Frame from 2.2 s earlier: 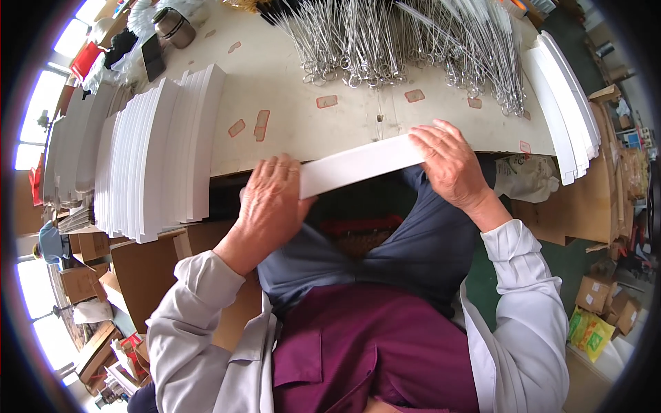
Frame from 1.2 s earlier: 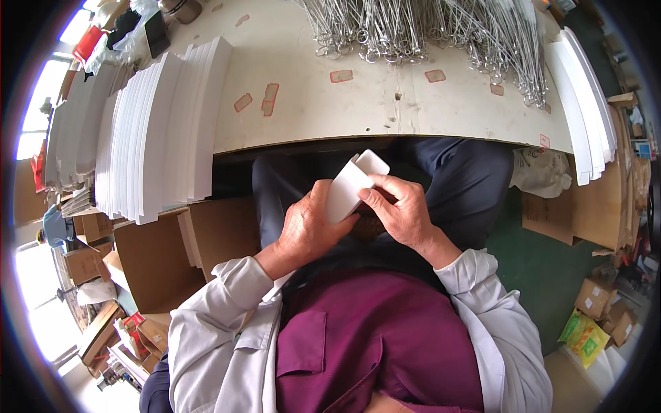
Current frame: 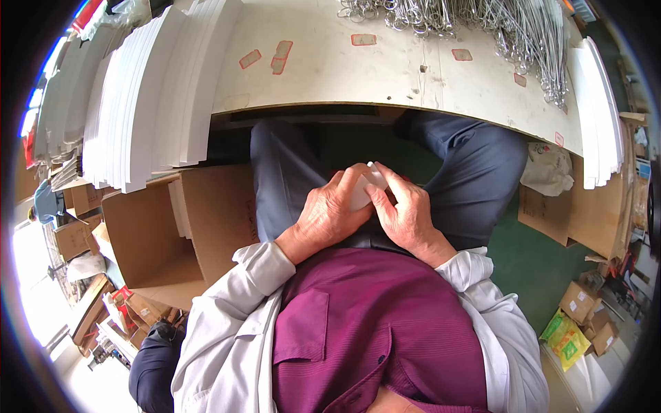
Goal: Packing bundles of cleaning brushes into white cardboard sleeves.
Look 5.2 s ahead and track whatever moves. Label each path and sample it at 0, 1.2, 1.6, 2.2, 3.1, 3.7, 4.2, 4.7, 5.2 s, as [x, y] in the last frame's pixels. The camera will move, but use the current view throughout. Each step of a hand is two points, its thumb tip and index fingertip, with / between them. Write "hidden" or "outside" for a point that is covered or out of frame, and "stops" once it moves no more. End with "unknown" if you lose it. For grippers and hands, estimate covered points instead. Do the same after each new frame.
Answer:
white cardboard sleeve: [362, 192] [358, 195] [352, 190] [345, 187] [252, 52] [291, 0] stops
bunch of black-bristled brushes: hidden hidden hidden hidden hidden hidden outside outside [546, 47]
left hand: [369, 203]/[366, 169] [367, 206]/[357, 173] [366, 200]/[351, 173] [360, 196]/[345, 165] [305, 17]/[280, 12] outside outside [379, 44]/[386, 31] [449, 135]/[462, 129]
right hand: [369, 187]/[377, 161] [372, 177]/[374, 186] [362, 187]/[363, 175] [354, 192]/[355, 165] [452, 70]/[452, 68] [450, 75]/[451, 73] outside outside [541, 53]/[519, 45]

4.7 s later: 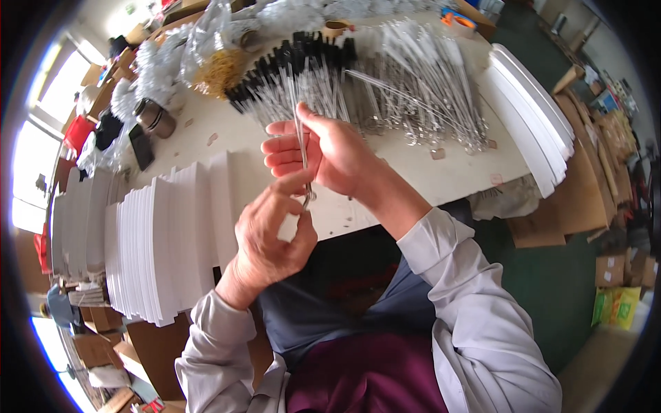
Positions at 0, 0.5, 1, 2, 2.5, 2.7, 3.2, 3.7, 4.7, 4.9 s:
white cardboard sleeve: [232, 209] [232, 209] [232, 209] [232, 209] [232, 209] [232, 209] [232, 209] [232, 209] [232, 209] [224, 222]
bunch of black-bristled brushes: [299, 134] [441, 114] [488, 134] [489, 138] [465, 109] [464, 109] [466, 102] [373, 186] [341, 226] [339, 225]
bunch of white-bristled brushes: hidden hidden hidden hidden [447, 79] [445, 67] [415, 81] [371, 217] [336, 225] [335, 224]
left hand: [299, 212]/[295, 209] [382, 244]/[387, 238] [448, 142]/[440, 140] [439, 138]/[435, 142] [438, 74]/[439, 84] [410, 39]/[416, 50] outside [330, 117]/[323, 132] [292, 230]/[293, 218] [249, 240]/[229, 236]
right hand: [303, 102]/[271, 131] [439, 124]/[418, 129] [489, 135]/[476, 144] [487, 138]/[474, 147] [465, 103]/[451, 115] [462, 101]/[450, 111] [463, 101]/[448, 111] [384, 188]/[369, 217] [360, 242]/[354, 247] [360, 248]/[354, 255]

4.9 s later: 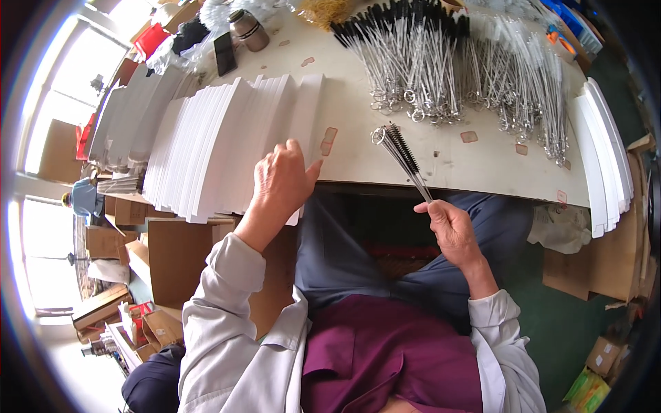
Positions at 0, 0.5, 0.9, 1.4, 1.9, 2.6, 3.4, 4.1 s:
white cardboard sleeve: [305, 134] [310, 143] [293, 136] [276, 136] [310, 156] [342, 199] [338, 260] [347, 263]
bunch of black-bristled brushes: [415, 178] [390, 197] [387, 218] [375, 228] [389, 222] [445, 229] [417, 238] [408, 236]
bunch of white-bristled brushes: [411, 176] [386, 197] [381, 217] [370, 228] [387, 223] [445, 231] [417, 240] [404, 239]
left hand: [319, 164]/[299, 153] [302, 169]/[296, 168] [306, 143]/[316, 136] [304, 144]/[318, 136] [335, 165]/[353, 166] [378, 269]/[388, 234] [372, 258]/[369, 238] [377, 259]/[371, 241]
right hand: [429, 206]/[418, 213] [412, 224]/[404, 233] [416, 245]/[412, 261] [404, 251]/[405, 261] [390, 230]/[391, 238] [418, 252]/[433, 237] [426, 211]/[442, 220] [409, 218]/[412, 215]

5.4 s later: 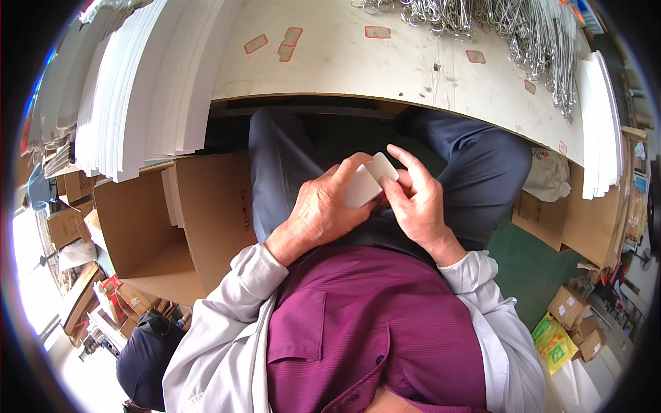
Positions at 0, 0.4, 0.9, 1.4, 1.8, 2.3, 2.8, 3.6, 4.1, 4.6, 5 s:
white cardboard sleeve: [358, 189] [358, 191] [360, 190] [359, 192] [355, 187] [338, 186] [176, 58] hidden hidden hidden hidden
white cardboard sleeve: hidden hidden hidden hidden hidden hidden hidden [592, 123] [582, 127] [509, 58] [386, 137]
left hand: [372, 202]/[368, 158] [369, 201]/[361, 166] [366, 201]/[356, 165] [366, 200]/[357, 171] [361, 197]/[350, 162] [350, 208]/[336, 172] [178, 78]/[168, 70] [333, 56]/[326, 33] [328, 51]/[324, 34] [395, 106]/[411, 76] [416, 164]/[443, 112]
right hand: [385, 179]/[383, 158] [375, 180]/[378, 174] [367, 178]/[372, 179] [372, 176]/[373, 183] [358, 192]/[360, 162] [382, 154]/[381, 128] [394, 121]/[390, 114] [576, 169]/[593, 163] [570, 168]/[586, 169] [542, 161]/[569, 134] [455, 176]/[458, 127]

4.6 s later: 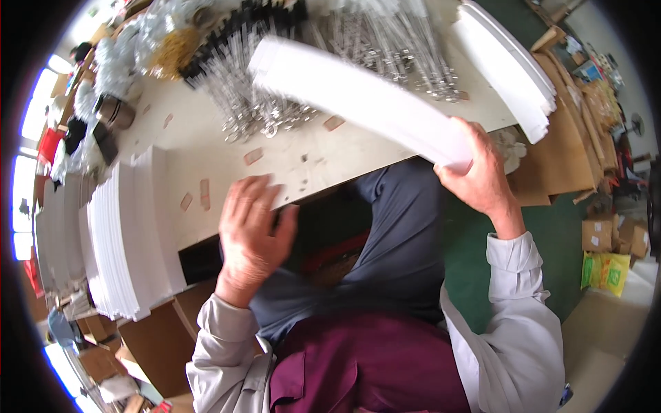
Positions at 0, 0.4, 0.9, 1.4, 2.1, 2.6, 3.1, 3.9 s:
white cardboard sleeve: [362, 98] [292, 234] [266, 252] [263, 254] [265, 260] [266, 256] [273, 241] [262, 186]
left hand: [284, 209]/[278, 185] [329, 239]/[320, 192] [298, 249]/[287, 207] [297, 246]/[288, 209] [304, 256]/[296, 219] [304, 248]/[297, 217] [304, 245]/[293, 213] [272, 203]/[257, 172]
right hand: [445, 162]/[454, 118] [368, 229]/[341, 194] [337, 222]/[334, 189] [326, 236]/[330, 202] [326, 229]/[326, 228] [333, 239]/[322, 199] [336, 234]/[320, 199] [327, 176]/[307, 148]

